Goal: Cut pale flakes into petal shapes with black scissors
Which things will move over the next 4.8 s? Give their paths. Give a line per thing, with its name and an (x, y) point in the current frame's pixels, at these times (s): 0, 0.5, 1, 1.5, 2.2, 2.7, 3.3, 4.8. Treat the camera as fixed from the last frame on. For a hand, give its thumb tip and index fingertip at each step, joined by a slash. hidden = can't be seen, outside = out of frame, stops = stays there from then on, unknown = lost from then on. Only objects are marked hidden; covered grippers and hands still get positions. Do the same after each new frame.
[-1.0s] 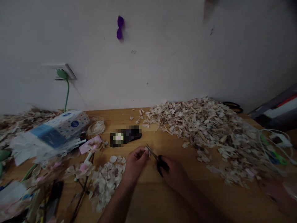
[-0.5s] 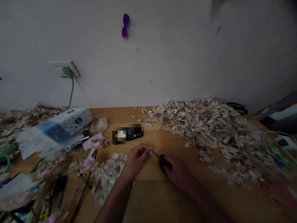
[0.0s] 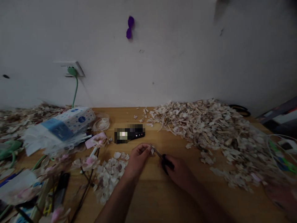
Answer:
left hand: (151, 148)/(151, 148) (152, 148)/(150, 149) (153, 149)/(152, 149) (154, 150)/(152, 152) (154, 150)/(153, 153) (154, 150)/(153, 154) (155, 152)/(153, 155) (155, 150)/(153, 151)

